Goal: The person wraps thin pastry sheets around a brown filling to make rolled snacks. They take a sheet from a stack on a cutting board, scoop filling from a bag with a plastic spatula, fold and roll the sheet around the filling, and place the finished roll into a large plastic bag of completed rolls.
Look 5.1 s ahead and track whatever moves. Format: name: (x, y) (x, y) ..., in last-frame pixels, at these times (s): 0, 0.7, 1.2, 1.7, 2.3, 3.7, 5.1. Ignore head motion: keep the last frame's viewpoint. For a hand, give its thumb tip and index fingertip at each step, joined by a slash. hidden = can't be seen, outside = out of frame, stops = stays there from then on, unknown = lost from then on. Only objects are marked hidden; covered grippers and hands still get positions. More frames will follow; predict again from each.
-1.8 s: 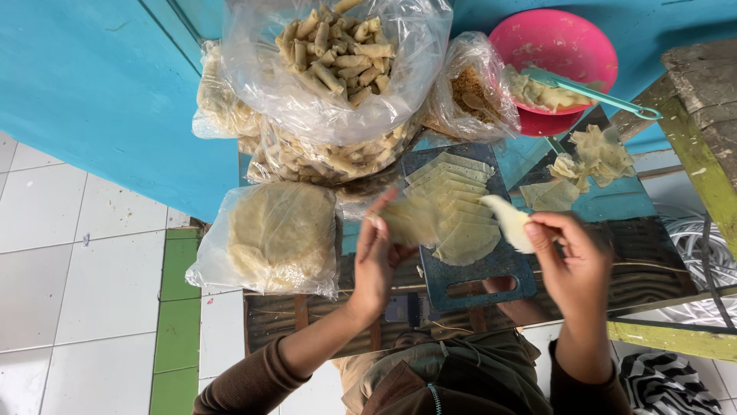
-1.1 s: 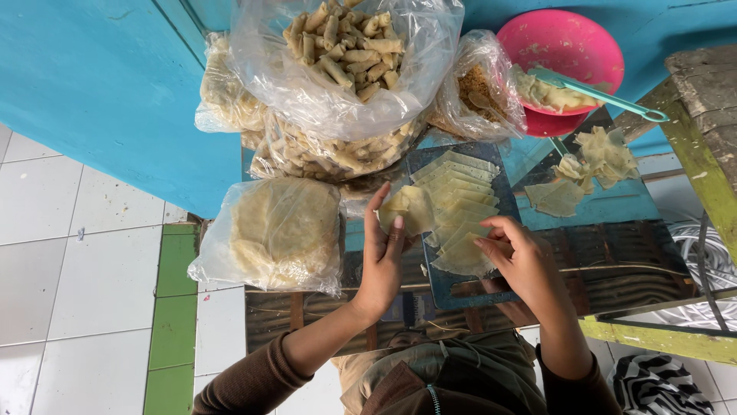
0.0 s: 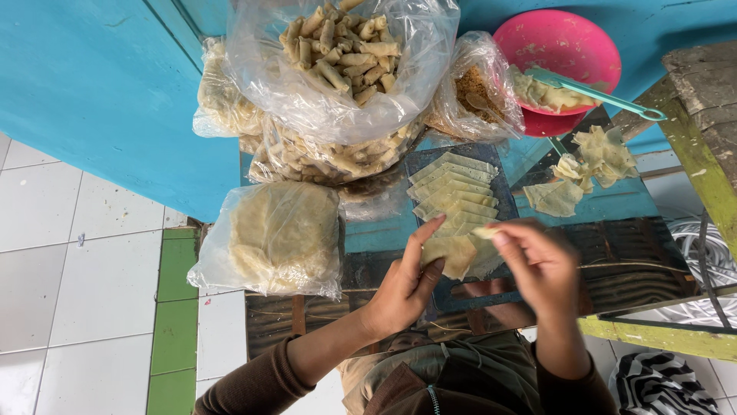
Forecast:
small bunch of pastry sheets: (450, 252) (445, 245) (450, 239) (479, 246) (491, 245) (568, 253) (559, 253)
small pastry scrap: (485, 233) (581, 213) stops
left hand: (440, 264)/(437, 216) (412, 257)/(422, 211) (410, 275)/(430, 208) (437, 248)/(449, 230) (397, 224)/(406, 198) (551, 256)/(553, 253) (522, 255)/(546, 222)
right hand: (501, 238)/(495, 227) (441, 278)/(449, 259) (447, 266)/(451, 257) (514, 239)/(506, 229) (532, 228)/(522, 218) (623, 251)/(625, 244) (604, 245)/(599, 238)

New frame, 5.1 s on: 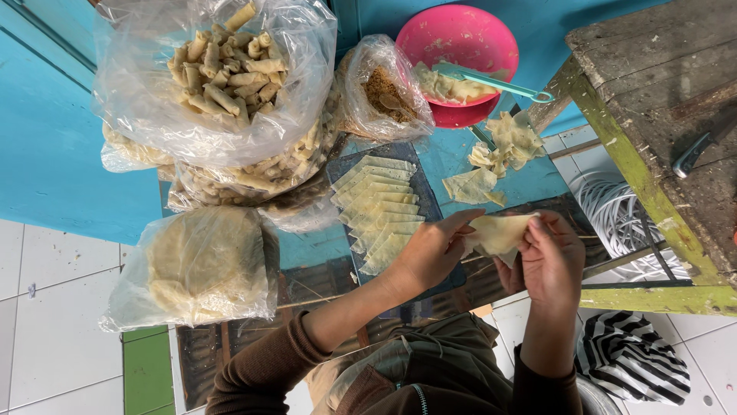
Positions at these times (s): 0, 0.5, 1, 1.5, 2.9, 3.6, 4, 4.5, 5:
small bunch of pastry sheets: (499, 235) (479, 247) (482, 261) (492, 256) (473, 225) (446, 213) (473, 230) (497, 245) (497, 245)
single thin pastry sheet: hidden (532, 229) (507, 234) (507, 234) (507, 234) (507, 234) hidden hidden hidden
single thin pastry sheet: hidden hidden hidden hidden hidden (593, 236) (503, 249) hidden hidden
left hand: (463, 243)/(480, 208) (490, 254)/(487, 209) (485, 247)/(492, 242) (490, 247)/(487, 236) (455, 210)/(458, 213) (415, 199)/(428, 200) (458, 218)/(457, 215) (402, 205)/(391, 174) (383, 231)/(378, 209)
right hand: (539, 222)/(534, 216) (573, 220)/(569, 213) (523, 243)/(553, 222) (520, 240)/(522, 228) (499, 242)/(524, 222) (614, 234)/(634, 230) (514, 235)/(513, 216) (537, 209)/(546, 194) (503, 89)/(501, 64)

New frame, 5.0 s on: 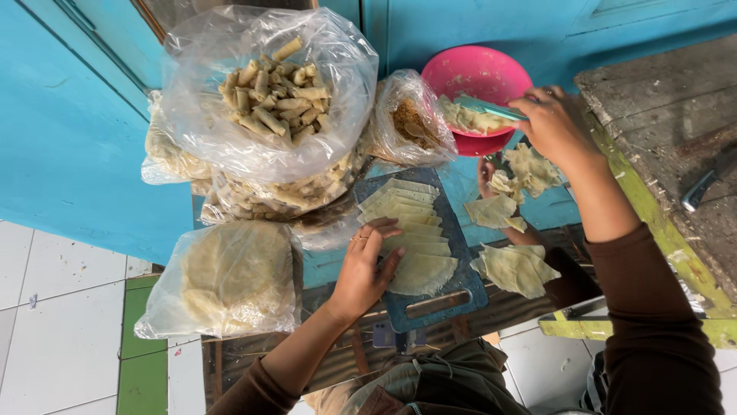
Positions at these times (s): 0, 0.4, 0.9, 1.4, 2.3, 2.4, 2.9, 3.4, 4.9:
turquoise plastic spatula: (497, 111) (506, 106) (493, 105) (496, 112) (492, 117) (494, 119) (511, 111) (519, 188) (482, 250)
left hand: (400, 253)/(396, 231) (401, 250)/(398, 231) (490, 153)/(480, 128) (472, 156)/(449, 128) (472, 160)/(454, 127) (472, 160)/(454, 126) (479, 155)/(455, 123) (399, 224)/(401, 201) (434, 273)/(403, 212)
right hand: (515, 123)/(513, 100) (522, 122)/(513, 99) (515, 115)/(498, 99) (519, 120)/(500, 107) (516, 127)/(497, 112) (520, 128)/(500, 113) (541, 128)/(524, 111) (568, 199)/(539, 183) (533, 264)/(506, 247)

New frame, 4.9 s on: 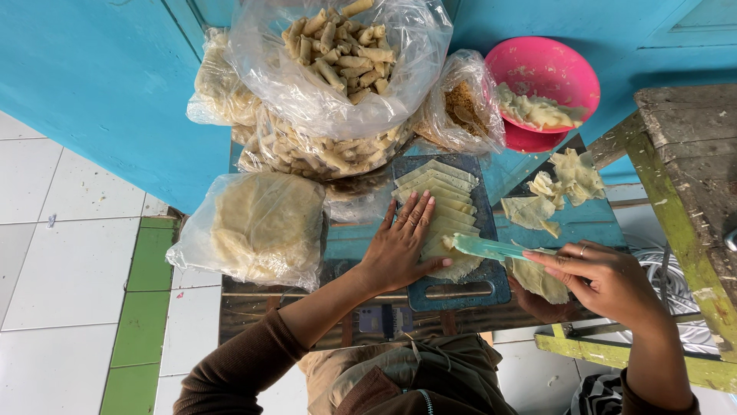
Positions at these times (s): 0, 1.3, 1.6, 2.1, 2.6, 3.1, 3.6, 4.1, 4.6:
turquoise plastic spatula: (507, 250) (491, 238) (486, 231) (483, 212) (481, 207) (483, 206) (483, 199) (480, 182) (473, 187)
right hand: (553, 274)/(530, 252) (529, 246)/(516, 229) (517, 236)/(508, 220) (514, 217)/(506, 206) (518, 212)/(503, 199) (513, 214)/(508, 201) (510, 203)/(507, 192) (506, 185)/(502, 177) (520, 189)/(481, 185)

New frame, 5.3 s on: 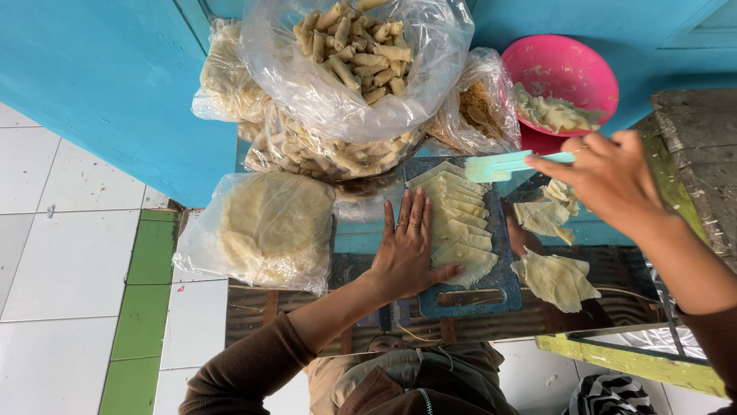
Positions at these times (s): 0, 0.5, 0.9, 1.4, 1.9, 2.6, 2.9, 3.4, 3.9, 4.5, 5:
turquoise plastic spatula: (518, 164) (484, 176) (496, 156) (486, 174) (499, 170) (513, 158) (519, 156) (489, 167) (494, 150) (499, 156) (525, 227)
left hand: (462, 270)/(424, 201) (464, 268)/(425, 200) (465, 271)/(426, 201) (465, 270)/(426, 201) (465, 268)/(426, 199) (469, 266)/(430, 197) (468, 267)/(431, 199) (470, 268)/(431, 199) (468, 269)/(430, 200) (469, 265)/(432, 197) (451, 257)/(429, 199)
right hand: (585, 168)/(535, 164) (509, 177)/(508, 168) (524, 161)/(523, 155) (515, 173)/(513, 172) (528, 167)/(537, 170) (550, 155)/(542, 152) (559, 155)/(557, 148) (539, 172)/(499, 165) (547, 150)/(504, 144) (545, 166)/(531, 147) (568, 237)/(558, 220)

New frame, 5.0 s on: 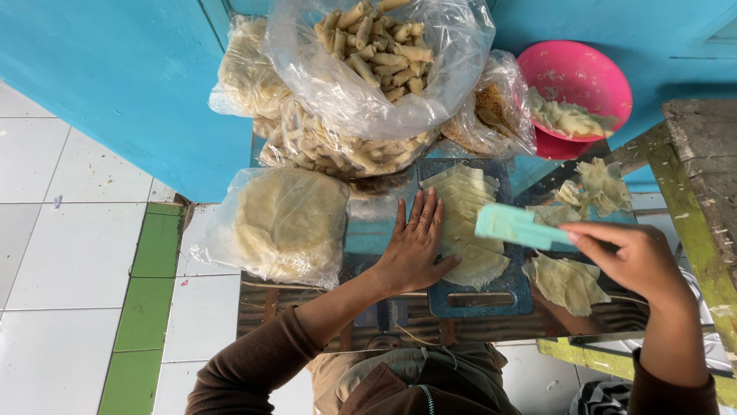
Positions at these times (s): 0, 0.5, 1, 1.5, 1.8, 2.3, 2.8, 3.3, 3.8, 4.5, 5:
turquoise plastic spatula: (533, 231) (541, 250) (513, 243) (546, 240) (524, 258) (594, 207) (562, 97) (581, 120) stops
plastic bag of brown filling: (493, 106) (493, 106) (493, 106) (493, 106) (493, 106) (493, 106) (493, 106) (493, 106) (492, 113) (489, 125) (486, 125)
left hand: (457, 259)/(437, 200) (452, 258)/(433, 199) (450, 245)/(436, 198) (448, 247)/(436, 199) (451, 248)/(435, 199) (452, 247)/(441, 198) (446, 268)/(439, 254) (450, 270)/(447, 264) (449, 271)/(445, 265) (455, 270)/(450, 265) (455, 266)/(450, 259)
right hand: (576, 242)/(566, 225) (581, 259)/(567, 244) (557, 256)/(540, 239) (599, 270)/(576, 245) (560, 271)/(552, 255) (642, 237)/(636, 220) (578, 103)/(577, 95) (498, 158)/(495, 151) (492, 60)/(485, 49) (447, 60)/(458, 43) (464, 64)/(473, 61)

